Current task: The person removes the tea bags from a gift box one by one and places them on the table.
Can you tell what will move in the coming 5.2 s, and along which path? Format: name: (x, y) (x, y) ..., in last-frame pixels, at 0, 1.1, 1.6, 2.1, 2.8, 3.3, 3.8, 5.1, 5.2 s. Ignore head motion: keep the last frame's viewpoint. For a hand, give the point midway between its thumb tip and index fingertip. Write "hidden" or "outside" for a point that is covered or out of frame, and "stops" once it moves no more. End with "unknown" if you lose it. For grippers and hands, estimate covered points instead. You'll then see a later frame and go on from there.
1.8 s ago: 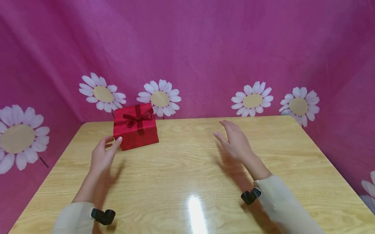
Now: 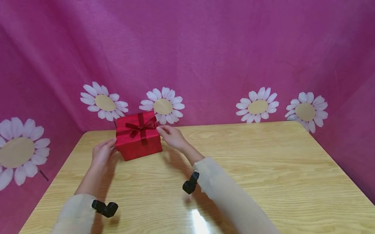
red gift box base: (142, 151) (151, 158) (159, 162) (161, 161) (174, 167) (183, 178) (188, 194) (187, 216) (187, 217)
red gift box lid with bow: (137, 129) (147, 135) (155, 137) (157, 137) (171, 141) (182, 150) (187, 162) (189, 174) (189, 174)
left hand: (123, 137) (132, 141) (139, 144) (141, 141) (154, 145) (163, 152) (167, 164) (169, 169) (169, 168)
right hand: (161, 128) (171, 134) (180, 136) (181, 135) (195, 141) (205, 152) (211, 163) (215, 171) (215, 169)

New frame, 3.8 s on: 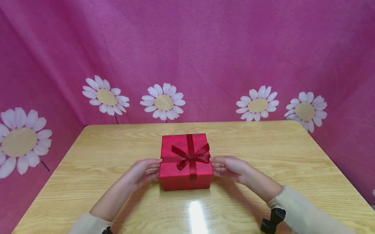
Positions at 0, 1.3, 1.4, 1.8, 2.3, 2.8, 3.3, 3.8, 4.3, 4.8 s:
red gift box base: (186, 185) (184, 202) (184, 203) (184, 198) stops
red gift box lid with bow: (186, 157) (187, 169) (188, 169) (188, 169) (188, 169) (188, 166) (188, 154) (189, 147) (192, 142) (206, 138)
left hand: (167, 159) (168, 164) (168, 163) (169, 164) (168, 162) (168, 160) (167, 150) (166, 143) (169, 137) (179, 133)
right hand: (209, 159) (213, 166) (213, 165) (214, 166) (214, 164) (215, 161) (214, 150) (215, 142) (219, 137) (232, 134)

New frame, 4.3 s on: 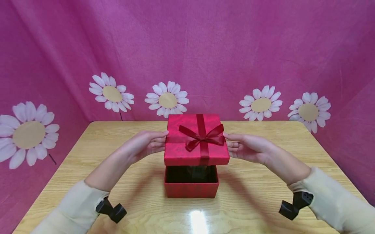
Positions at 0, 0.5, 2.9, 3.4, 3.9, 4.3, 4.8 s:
red gift box lid with bow: (196, 138) (210, 135) (270, 170) (268, 174) (267, 177) stops
left hand: (173, 134) (183, 131) (246, 166) unknown
right hand: (222, 135) (236, 132) unknown

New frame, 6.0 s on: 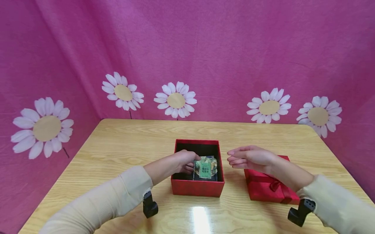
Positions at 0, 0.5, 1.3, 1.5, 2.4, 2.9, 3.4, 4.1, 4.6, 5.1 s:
tea bag with light green label: (205, 169) (206, 168) (210, 167) (209, 166) (203, 161) (194, 151) (182, 144) (161, 133) (157, 131) (162, 128)
left hand: (200, 157) (202, 157) (208, 164) (207, 164) (200, 155) (191, 146) (179, 141) (159, 131) (155, 129) (160, 130)
right hand: (229, 152) (223, 154) (221, 160) stops

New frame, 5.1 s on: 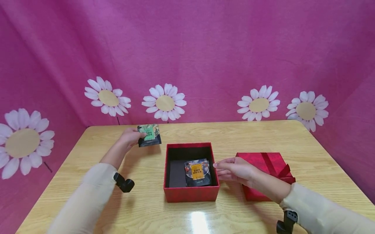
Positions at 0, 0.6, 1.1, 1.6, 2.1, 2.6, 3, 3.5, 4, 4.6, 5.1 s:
tea bag with light green label: (149, 135) (154, 140) (153, 140) (151, 143) stops
left hand: (150, 134) (151, 139) (150, 137) (152, 133) (163, 138) (171, 145) (176, 144) (189, 149) (194, 156) (192, 159) (195, 153)

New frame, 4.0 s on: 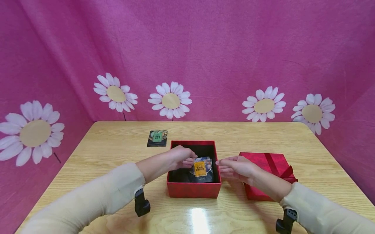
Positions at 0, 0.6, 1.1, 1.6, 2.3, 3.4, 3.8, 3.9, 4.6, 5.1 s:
tea bag with orange label: (200, 170) (201, 170) (203, 166) (207, 166) (204, 162) (184, 138) (166, 135) (163, 135) (150, 149) (153, 156)
left hand: (198, 154) (195, 156) (199, 151) (211, 157) (204, 154) (182, 134) (165, 133) (162, 134) (151, 146) (153, 153)

